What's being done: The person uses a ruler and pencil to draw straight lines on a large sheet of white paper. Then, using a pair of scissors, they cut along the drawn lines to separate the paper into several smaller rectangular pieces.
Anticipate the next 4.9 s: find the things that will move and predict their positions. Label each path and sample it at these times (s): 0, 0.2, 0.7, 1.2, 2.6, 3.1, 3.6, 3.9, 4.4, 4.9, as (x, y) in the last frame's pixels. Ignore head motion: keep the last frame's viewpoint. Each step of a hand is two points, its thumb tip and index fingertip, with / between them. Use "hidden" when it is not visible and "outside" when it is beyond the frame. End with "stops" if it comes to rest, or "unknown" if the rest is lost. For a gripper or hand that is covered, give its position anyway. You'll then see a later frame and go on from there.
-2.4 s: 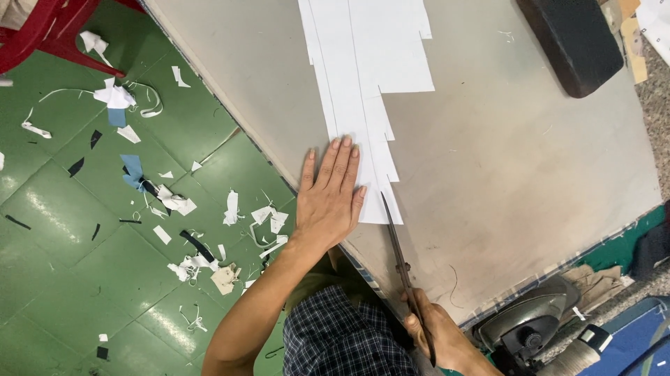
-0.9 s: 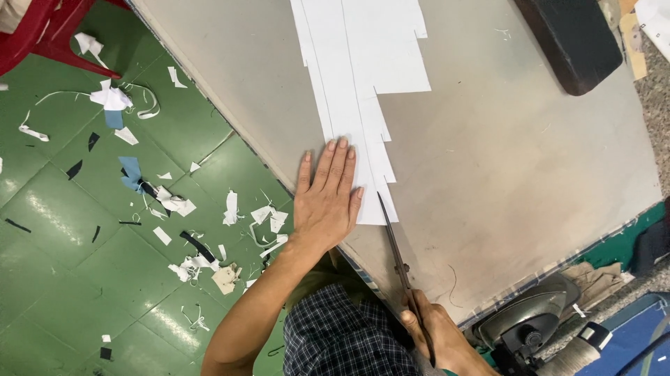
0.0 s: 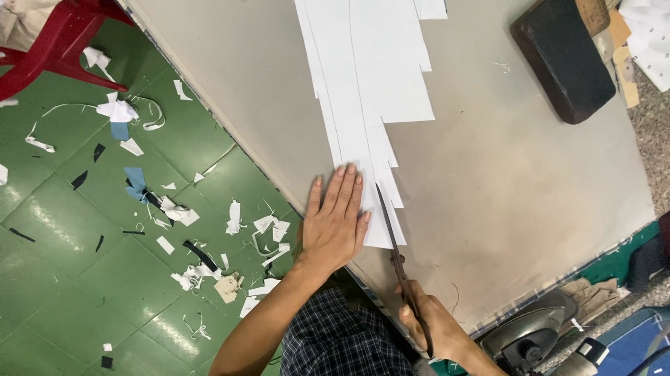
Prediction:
large dark tailor's scissors: (397, 258) (397, 258) (395, 259) (396, 247) (391, 234) (387, 210) (382, 192) (381, 192) (380, 194) (375, 156)
left hand: (370, 213)/(361, 172) (369, 212)/(360, 172) (368, 211)/(359, 172) (368, 212)/(360, 174) (357, 139)/(345, 91) (352, 136)/(345, 91) (351, 136)/(340, 89) (351, 134)/(338, 88) (351, 134)/(338, 88) (337, 91)/(327, 45)
right hand: (400, 307)/(393, 297) (399, 305)/(395, 296) (394, 302)/(393, 298) (395, 292)/(386, 284) (384, 274)/(383, 272) (385, 255)/(381, 254) (377, 236)/(375, 238) (374, 234)/(373, 236) (372, 233)/(372, 241) (370, 196)/(367, 210)

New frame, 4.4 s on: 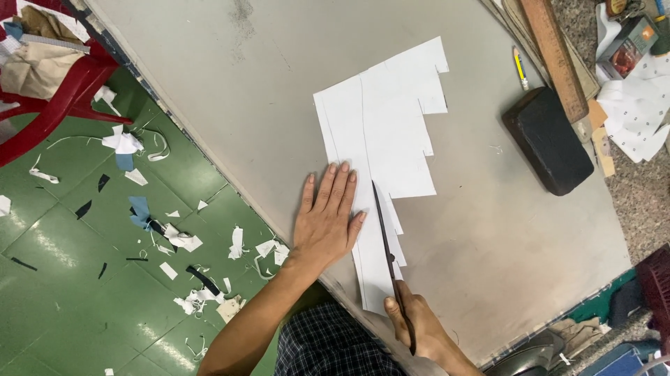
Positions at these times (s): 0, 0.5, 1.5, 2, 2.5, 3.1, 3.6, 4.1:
large dark tailor's scissors: (389, 258) (386, 228) (386, 224) (387, 227) (385, 216) (378, 191) stops
left hand: (365, 213)/(354, 172) (356, 186)/(348, 148) (355, 137)/(354, 93) (355, 136)/(356, 92) (353, 138)/(350, 93) stops
right hand: (385, 299)/(383, 300) (384, 271)/(378, 274) (384, 263)/(390, 277) (384, 266)/(392, 278) (387, 258)/(384, 271) (371, 233)/(376, 245) (369, 229)/(369, 242) (364, 229)/(369, 246)

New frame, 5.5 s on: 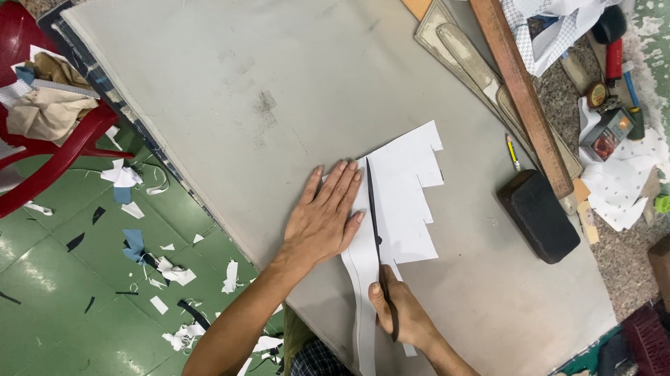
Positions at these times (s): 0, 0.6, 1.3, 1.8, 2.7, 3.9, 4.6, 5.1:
large dark tailor's scissors: (378, 241) (378, 239) (490, 292) (505, 334) outside outside (535, 367) (532, 360)
long curved white paper strip: (363, 261) (363, 262) (367, 271) (375, 282) stops
jagged white paper offcut: (404, 219) (404, 219) (404, 219) (417, 223) (445, 269) (472, 280) (460, 258) (460, 259)
left hand: (363, 213)/(361, 171) (363, 213)/(360, 170) (370, 217)/(362, 172) (443, 311)/(438, 274) (435, 301)/(457, 270) (495, 368)/(502, 327) (460, 278)/(444, 225) (455, 278)/(442, 225)
right hand: (371, 284)/(369, 287) (370, 277)/(373, 289) (465, 320)/(471, 321) (479, 359)/(485, 353) outside outside outside/(503, 375) (497, 373)/(504, 371)

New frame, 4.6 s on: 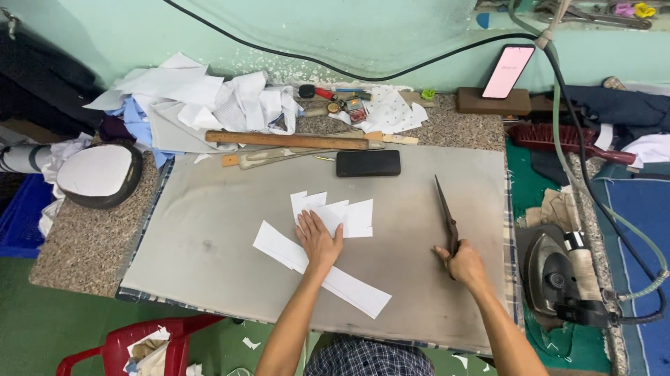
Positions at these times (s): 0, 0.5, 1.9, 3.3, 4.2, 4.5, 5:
large dark tailor's scissors: (451, 223) (442, 222) (441, 222) (432, 252) (430, 263) (421, 264) (421, 266)
long curved white paper strip: (325, 274) (325, 274) (325, 274) (325, 274) (381, 299) (354, 299) (300, 262)
jagged white paper offcut: (335, 217) (337, 218) (338, 220) hidden outside stops
left hand: (342, 225)/(312, 213) (349, 228)/(315, 214) (350, 229)/(316, 214) (320, 316)/(319, 306) (327, 264)/(329, 259) (307, 291)/(313, 295) (233, 244)/(211, 243)
right hand: (435, 248)/(457, 248) (428, 248)/(450, 244) (426, 249)/(449, 246) (416, 276)/(436, 281) (420, 294)/(431, 287) (424, 297)/(428, 287) (426, 302)/(436, 289)

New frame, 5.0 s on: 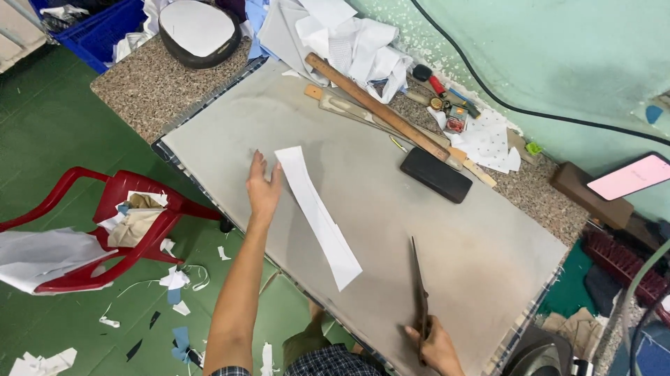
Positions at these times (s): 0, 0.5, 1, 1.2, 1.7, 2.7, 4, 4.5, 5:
large dark tailor's scissors: (422, 295) (420, 296) (393, 256) (387, 235) (387, 227) (387, 228) (418, 296) outside (421, 359)
long curved white paper strip: (319, 219) (318, 219) (317, 221) (317, 221) (317, 221) (317, 221) (334, 253) stops
left hand: (277, 166)/(257, 153) (329, 251)/(310, 228) (337, 285)/(318, 266) (336, 284)/(317, 265) (336, 284)/(317, 266) (334, 284)/(316, 266) (364, 304)/(348, 276) (364, 303)/(345, 279) (359, 302)/(345, 278)
right hand: (407, 328)/(420, 322) (406, 327)/(422, 320) (390, 293)/(401, 283) (378, 263)/(400, 250) (376, 261)/(402, 246) (377, 261)/(401, 246) (431, 341)/(425, 330) outside outside

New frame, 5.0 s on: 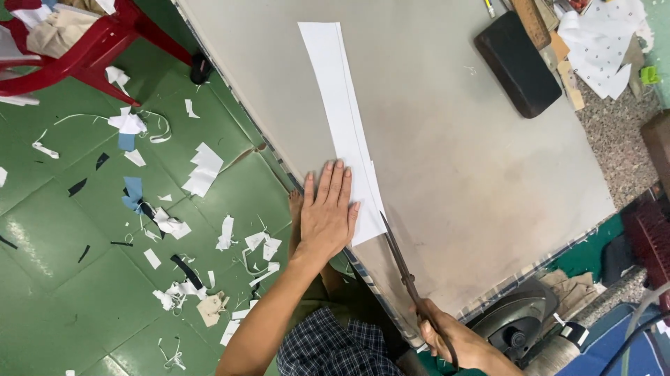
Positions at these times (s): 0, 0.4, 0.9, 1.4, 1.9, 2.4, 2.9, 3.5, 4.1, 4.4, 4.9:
large dark tailor's scissors: (407, 280) (401, 273) (400, 274) (398, 269) (398, 269) (397, 270) (397, 272) (389, 245) (387, 242) (386, 242) (385, 226)
right hand: (419, 319)/(406, 311) (408, 314)/(400, 307) (407, 313)/(397, 306) (403, 313)/(394, 305) (404, 310)/(395, 306) (402, 309)/(396, 307) (400, 309)/(398, 310) (393, 287)/(387, 284) (389, 277)/(384, 281) (388, 276)/(384, 282) (386, 263)/(380, 266)

